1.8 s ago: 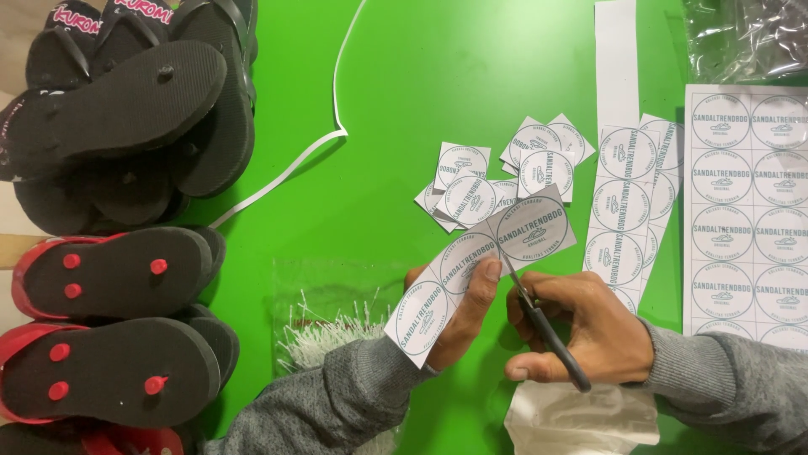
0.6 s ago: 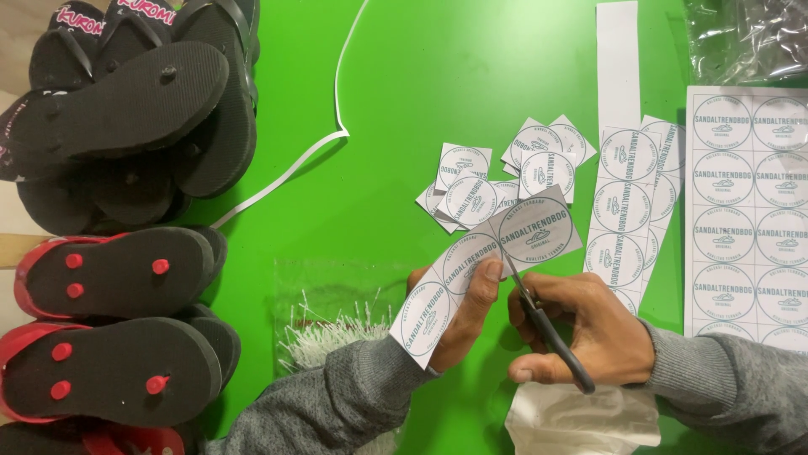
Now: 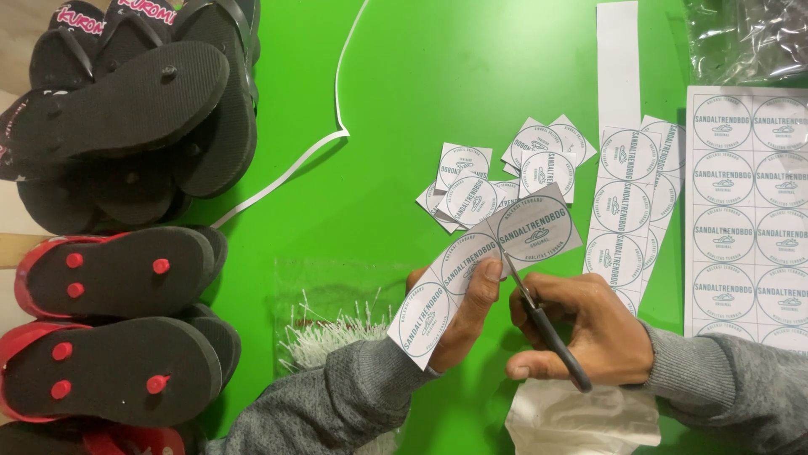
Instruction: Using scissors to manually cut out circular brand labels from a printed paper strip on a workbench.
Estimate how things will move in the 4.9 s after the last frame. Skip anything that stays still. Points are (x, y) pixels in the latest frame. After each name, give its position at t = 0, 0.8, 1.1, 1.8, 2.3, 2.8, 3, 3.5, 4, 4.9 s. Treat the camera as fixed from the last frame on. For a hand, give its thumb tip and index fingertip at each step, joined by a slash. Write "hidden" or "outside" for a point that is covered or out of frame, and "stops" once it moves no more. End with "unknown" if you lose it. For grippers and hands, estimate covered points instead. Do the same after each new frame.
black-handled scissors: (538, 316) (540, 314) (540, 315) (543, 305) (547, 306) (546, 304) (546, 301) (551, 301) (552, 301) (546, 296)
short printed label strip: (480, 267) (482, 270) (485, 271) (487, 262) (498, 268) (497, 267) (495, 267) (503, 272) (504, 272) (471, 288)
left hand: (497, 267)/(510, 244) (511, 271)/(530, 235) (513, 272)/(533, 243) (503, 271)/(529, 240) (509, 281)/(521, 281) (509, 278)/(518, 288) (508, 279)/(505, 303) (516, 286)/(488, 317) (517, 284)/(501, 312) (509, 282)/(510, 295)
right hand: (510, 374)/(532, 337) (507, 369)/(535, 336) (512, 371)/(534, 332) (508, 359)/(540, 327) (518, 363)/(541, 329) (512, 357)/(547, 331) (509, 354)/(544, 327) (523, 359)/(548, 326) (517, 355)/(554, 330) (514, 347)/(519, 314)

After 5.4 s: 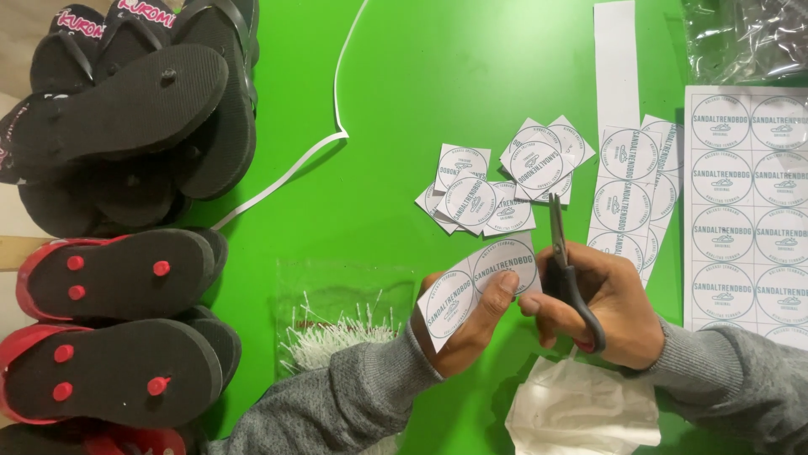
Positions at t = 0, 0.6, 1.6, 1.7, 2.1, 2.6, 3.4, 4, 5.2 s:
black-handled scissors: (564, 272) (565, 275) (536, 312) (535, 312) (536, 312) stops
short printed label strip: (477, 286) (475, 223) (500, 241) (500, 241) (501, 242) (502, 240) (510, 246) (505, 246) (519, 255)
left hand: (514, 280)/(517, 294) (466, 249)/(472, 276) (492, 265)/(497, 252) (493, 265)/(497, 249) (494, 266)/(498, 253) (493, 265)/(499, 239) (503, 272)/(511, 266) (483, 257)/(487, 285) (498, 269)/(495, 285)
right hand: (523, 306)/(541, 290) (523, 317)/(535, 294) (507, 369)/(524, 331) (508, 368)/(525, 331) (508, 369)/(526, 332) (506, 365)/(535, 334) stops

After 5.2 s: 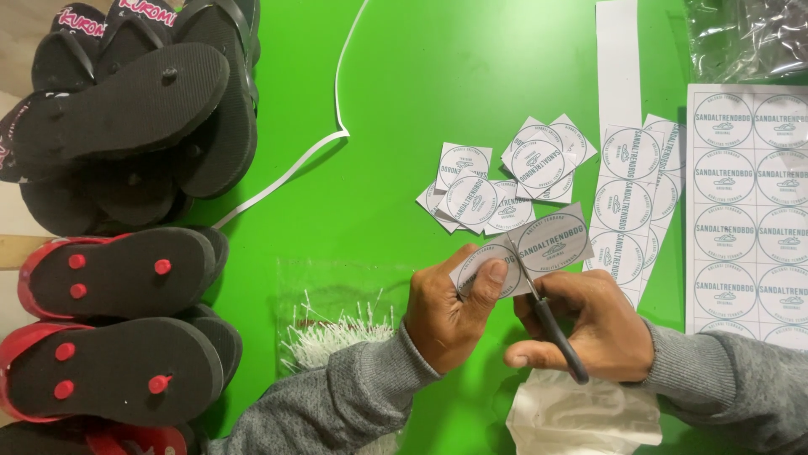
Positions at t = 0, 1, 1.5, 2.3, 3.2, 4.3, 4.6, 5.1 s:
black-handled scissors: (542, 307) (544, 305) (544, 304) (544, 303) (542, 300) (608, 178) (652, 187) (663, 138)
short printed label strip: (520, 254) (522, 258) (522, 257) (523, 260) (498, 275) (470, 201) stops
left hand: (499, 268)/(496, 284) (505, 272)/(494, 294) (503, 272)/(492, 292) (506, 276)/(494, 301) (505, 275)/(501, 295) (519, 279)/(501, 292) (518, 283)/(503, 293) (527, 291)/(511, 295)
right hand: (510, 364)/(538, 330) (510, 359)/(545, 328) (506, 354)/(544, 328) (506, 355)/(546, 327) (505, 349)/(541, 321) (564, 193)/(564, 196) (606, 228)/(622, 197) (632, 191)/(654, 130)

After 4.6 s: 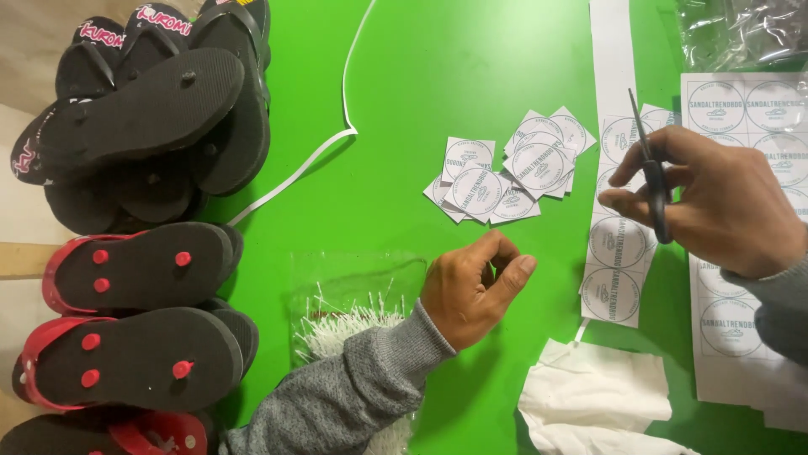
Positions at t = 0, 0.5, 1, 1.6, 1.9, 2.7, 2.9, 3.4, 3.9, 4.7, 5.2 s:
black-handled scissors: (653, 167) (661, 122) (662, 109) (711, 93) (755, 78) (619, 197) (566, 280) (552, 281) stops
long printed label strip: (617, 220) (617, 220) (621, 218) (651, 180) (536, 171) (437, 235) (435, 235) (463, 251) stops
left hand: (528, 260)/(513, 272) (537, 267)/(521, 275) (536, 266)/(519, 274) (515, 276)/(504, 238) (539, 295)/(520, 231) (469, 225)/(474, 263) (476, 224)/(479, 258) (505, 243)/(491, 251) (504, 248)/(498, 251) (507, 261)/(497, 252) (507, 254)/(496, 254)
right hand: (610, 208)/(624, 178) (634, 174)/(652, 116) (682, 143)/(654, 108) (736, 137)/(741, 117) (673, 127)/(693, 93) (569, 244)/(582, 214) (531, 330)/(551, 293) (528, 333)/(546, 304) (528, 334)/(545, 302) (532, 335)/(542, 300) (535, 337)/(544, 302)

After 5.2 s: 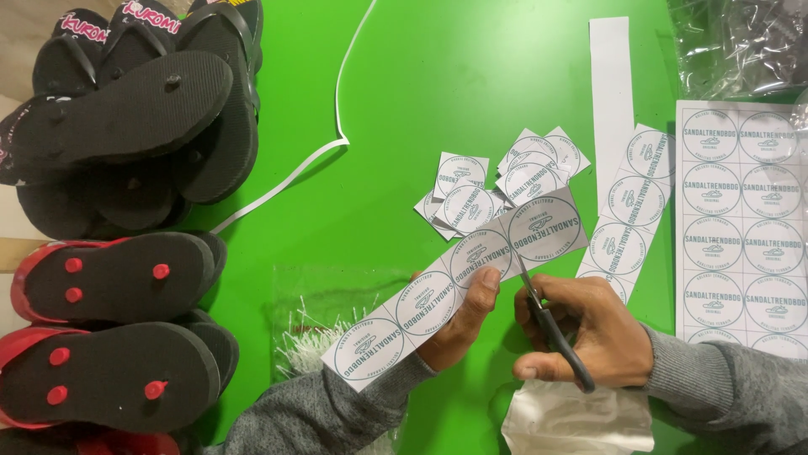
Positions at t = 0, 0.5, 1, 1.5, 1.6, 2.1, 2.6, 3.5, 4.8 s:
long printed label strip: (454, 281) (455, 282) (453, 279) (461, 288) (464, 290) (461, 287) (471, 294) (473, 297) (475, 300)
left hand: (496, 283)/(485, 280) (496, 281)/(479, 278) (494, 277)/(491, 268) (501, 278)/(486, 313) (503, 279)/(493, 311) (502, 278)/(487, 315) (514, 292)/(499, 323) (515, 292)/(504, 324) (516, 304)/(505, 320)
right hand: (521, 375)/(531, 334) (519, 376)/(532, 335) (511, 367)/(537, 332) (512, 367)/(533, 329) (512, 368)/(531, 328) (510, 362)/(537, 329) (518, 366)/(543, 330) (518, 361)/(556, 328) (514, 357)/(554, 329)

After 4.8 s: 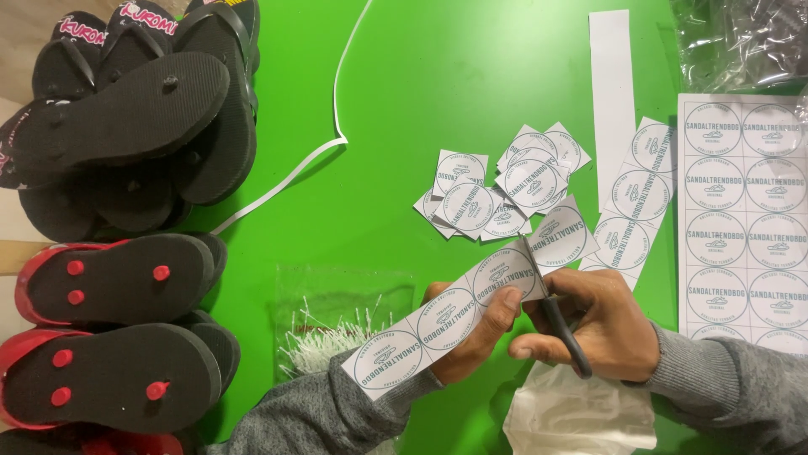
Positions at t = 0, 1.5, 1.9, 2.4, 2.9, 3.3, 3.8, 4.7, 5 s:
black-handled scissors: (552, 303) (552, 303) (551, 301) (550, 298) (550, 297) (551, 299) (589, 259) (535, 314) (535, 315)
long printed label strip: (475, 298) (447, 319) (446, 318) (446, 318) (446, 318) (446, 318) (458, 292) (472, 264) (475, 267)
square paper brand label: hidden (567, 239) (567, 236) (564, 234) (566, 234) (539, 178) stops
left hand: (516, 302)/(505, 318) (516, 294)/(509, 320) (513, 293)/(506, 319) (513, 295)/(497, 322) (514, 292)/(504, 323) (512, 296)/(478, 325) (520, 293)/(540, 266) (497, 270)/(510, 245) (502, 269)/(521, 234)
right hand: (514, 355)/(555, 327) (516, 360)/(554, 325) (514, 356)/(545, 324) (513, 350)/(529, 317) (511, 351)/(542, 321) (515, 352)/(531, 317) (542, 286)/(556, 268) (506, 369)/(523, 326) (507, 369)/(525, 330)

